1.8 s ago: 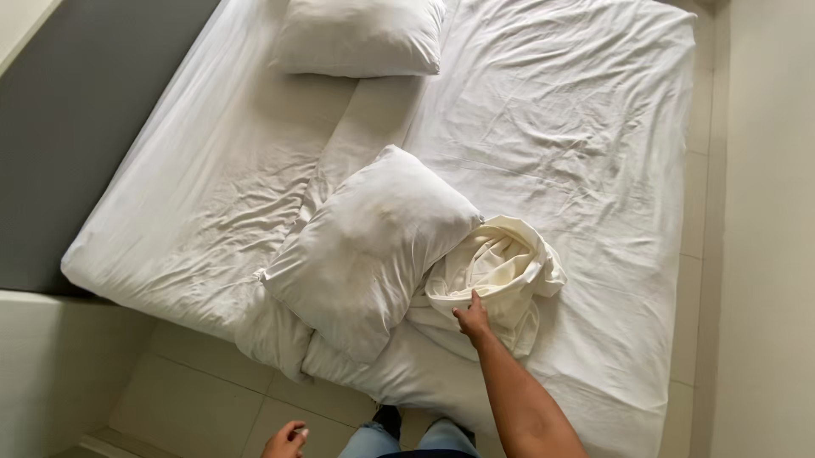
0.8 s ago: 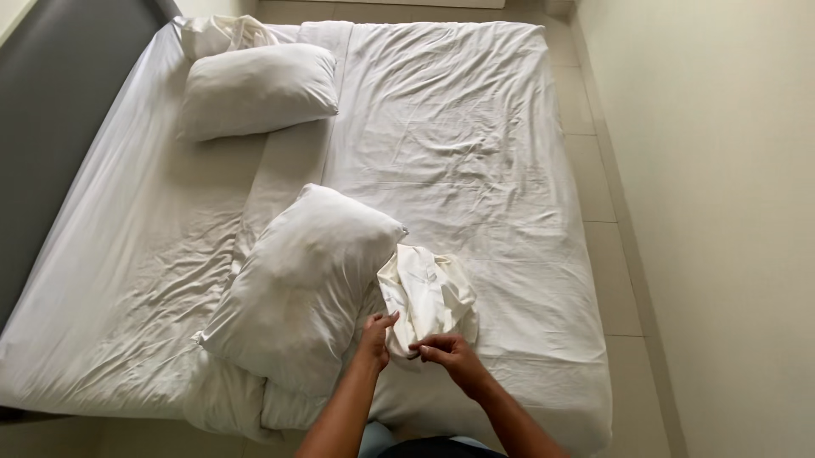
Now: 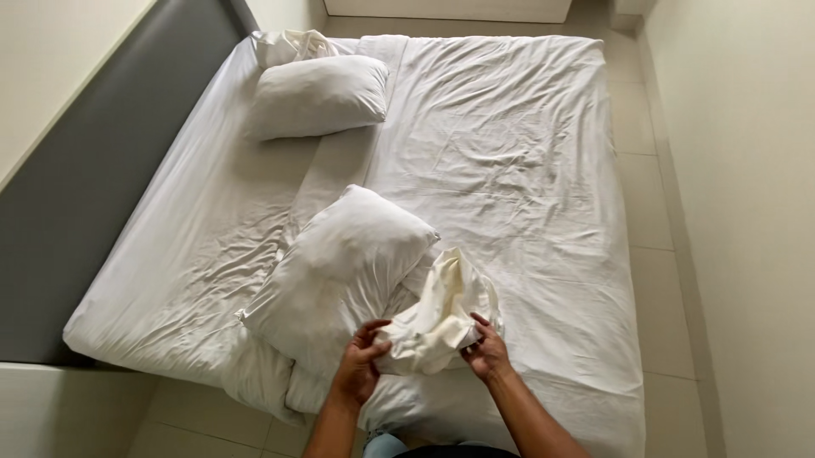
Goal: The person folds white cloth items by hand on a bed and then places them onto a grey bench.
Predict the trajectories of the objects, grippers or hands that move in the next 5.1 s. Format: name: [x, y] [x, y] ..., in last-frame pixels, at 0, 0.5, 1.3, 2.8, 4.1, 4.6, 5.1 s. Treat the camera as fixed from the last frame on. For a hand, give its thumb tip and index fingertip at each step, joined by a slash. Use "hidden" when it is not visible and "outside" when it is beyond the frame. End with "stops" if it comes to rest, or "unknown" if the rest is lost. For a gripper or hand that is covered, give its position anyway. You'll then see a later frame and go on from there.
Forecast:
left hand: [395, 345]/[391, 322] [345, 322]/[337, 309] [353, 314]/[354, 310] [428, 307]/[427, 296] [437, 289]/[441, 278] [425, 277]/[431, 273] [436, 281]/[430, 280]
right hand: [474, 322]/[471, 312] [491, 309]/[493, 283] [502, 340]/[498, 326] [456, 296]/[450, 291] [443, 281]/[442, 282] [428, 294]/[432, 290] [434, 287]/[435, 282]

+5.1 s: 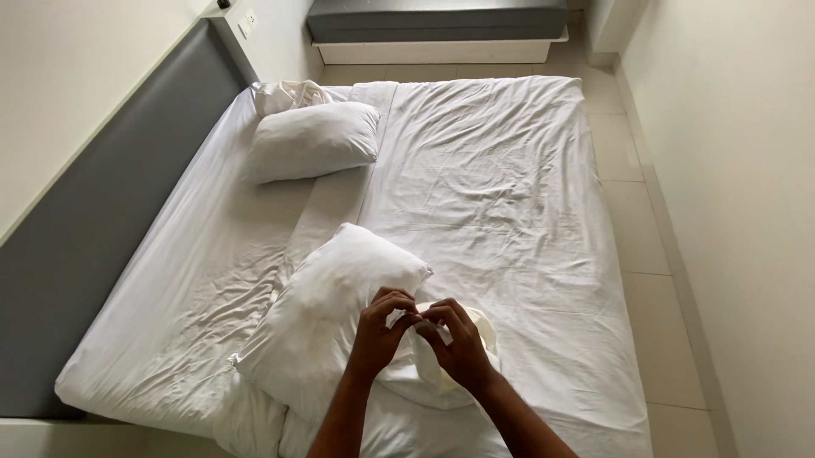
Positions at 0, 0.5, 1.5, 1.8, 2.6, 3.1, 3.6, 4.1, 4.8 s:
cream-white pillowcase: [425, 360] [426, 359] [428, 355] [434, 362] [427, 367] [426, 369] [430, 375] [431, 370] [432, 377]
left hand: [423, 315]/[417, 315] [418, 306]/[416, 309] [418, 305]/[418, 311] [438, 324]/[422, 331] [422, 329]/[420, 338] [418, 353]/[411, 333] [418, 357]/[423, 350] [420, 346]/[423, 336] [430, 366]/[432, 340]
right hand: [421, 322]/[422, 317] [420, 330]/[438, 318] [436, 321]/[436, 317] [441, 325]/[436, 323] [427, 341]/[430, 339] [427, 339]/[430, 341] [422, 356]/[425, 351] [427, 358]/[431, 359] [428, 351]/[432, 348]

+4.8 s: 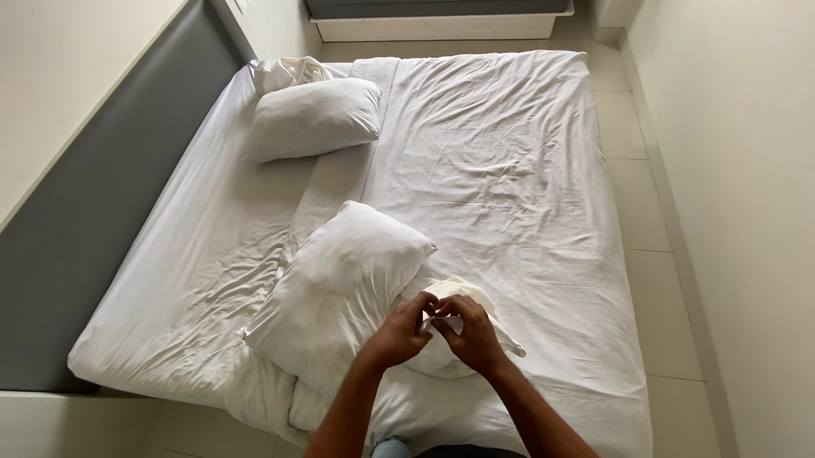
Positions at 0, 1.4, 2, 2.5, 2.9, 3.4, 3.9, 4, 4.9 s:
cream-white pillowcase: [438, 345] [433, 339] [432, 332] [441, 333] [437, 335] [435, 339] [459, 311] [462, 310] [438, 329]
left hand: [436, 335]/[438, 310] [413, 303]/[417, 310] [420, 308]/[416, 313] [424, 296]/[422, 310] [418, 301]/[411, 311] [425, 297]/[425, 314] [431, 286]/[425, 316] [428, 287]/[422, 314] [412, 269]/[414, 272]
right hand: [434, 320]/[438, 317] [431, 333]/[427, 318] [445, 307]/[432, 306] [451, 300]/[441, 291] [445, 303]/[437, 293] [433, 305]/[430, 292] [426, 316]/[432, 291] [425, 319]/[429, 295] [430, 317]/[432, 301]

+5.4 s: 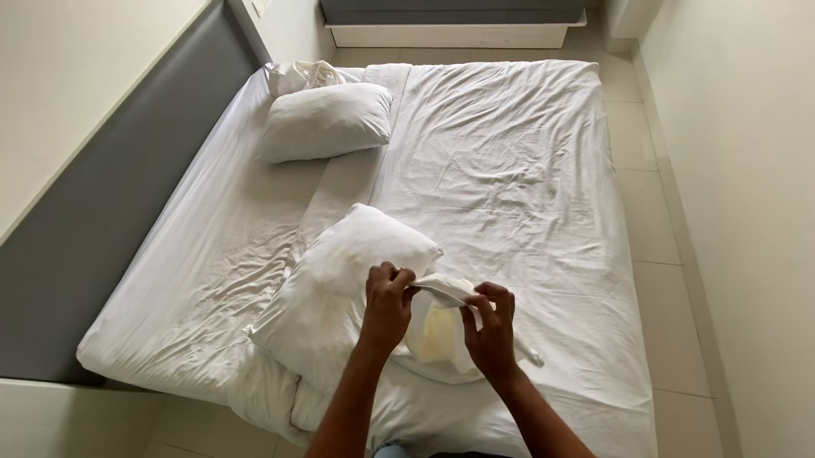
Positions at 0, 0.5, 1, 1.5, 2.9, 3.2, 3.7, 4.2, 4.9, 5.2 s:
left hand: [414, 287]/[412, 282] [430, 313]/[438, 304] [425, 306]/[431, 325] [434, 329]/[438, 327] [428, 334]/[432, 329] [427, 325]/[429, 320] [429, 311]/[431, 312] [435, 313]/[433, 313] [442, 333]/[441, 318] [430, 329]/[437, 335]
right hand: [466, 304]/[465, 296] [474, 320]/[454, 307] [443, 324]/[439, 328] [445, 334]/[451, 338] [448, 333]/[451, 328] [447, 338]/[452, 336] [459, 315]/[467, 317] [454, 312]/[459, 314] [453, 320]/[452, 317] [450, 332]/[458, 321]

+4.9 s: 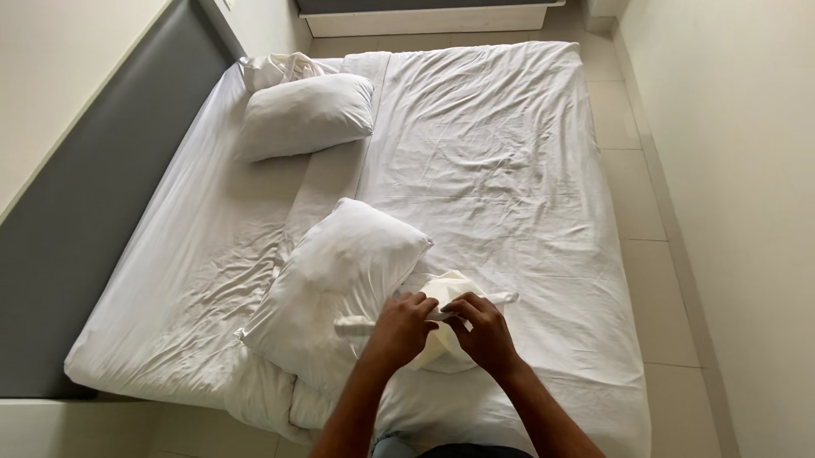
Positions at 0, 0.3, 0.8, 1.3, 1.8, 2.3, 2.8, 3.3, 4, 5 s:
left hand: [436, 328]/[434, 313] [423, 324]/[431, 330] [424, 329]/[420, 329] [446, 335]/[443, 310] [441, 319]/[426, 327] [438, 304]/[438, 309] [440, 318]/[432, 322] [445, 315]/[445, 312] [433, 314]/[431, 322] [446, 313]/[445, 311]
right hand: [446, 315]/[445, 312] [443, 327]/[450, 315] [458, 315]/[468, 317] [458, 313]/[466, 312] [455, 311]/[457, 315] [455, 307]/[461, 304] [453, 309]/[456, 313] [450, 306]/[454, 312] [456, 311]/[458, 304] [451, 302]/[454, 305]

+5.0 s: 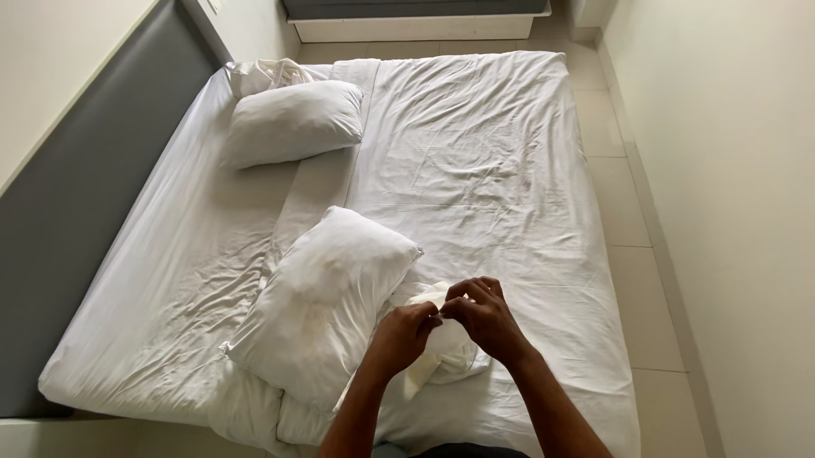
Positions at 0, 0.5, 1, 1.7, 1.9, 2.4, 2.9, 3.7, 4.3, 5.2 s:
left hand: [438, 323]/[437, 322] [437, 311]/[437, 328] [449, 318]/[450, 337] [414, 302]/[419, 309] [426, 301]/[430, 311] [414, 288]/[423, 297] [439, 322]/[438, 312] [423, 324]/[428, 321] [420, 313]/[409, 327] [423, 301]/[415, 307]
right hand: [443, 312]/[446, 316] [451, 305]/[450, 310] [451, 310]/[450, 314] [440, 329]/[443, 317] [430, 336]/[431, 316] [435, 321]/[440, 321] [444, 308]/[453, 303] [446, 315]/[450, 314] [446, 309]/[453, 308] [464, 285]/[466, 275]

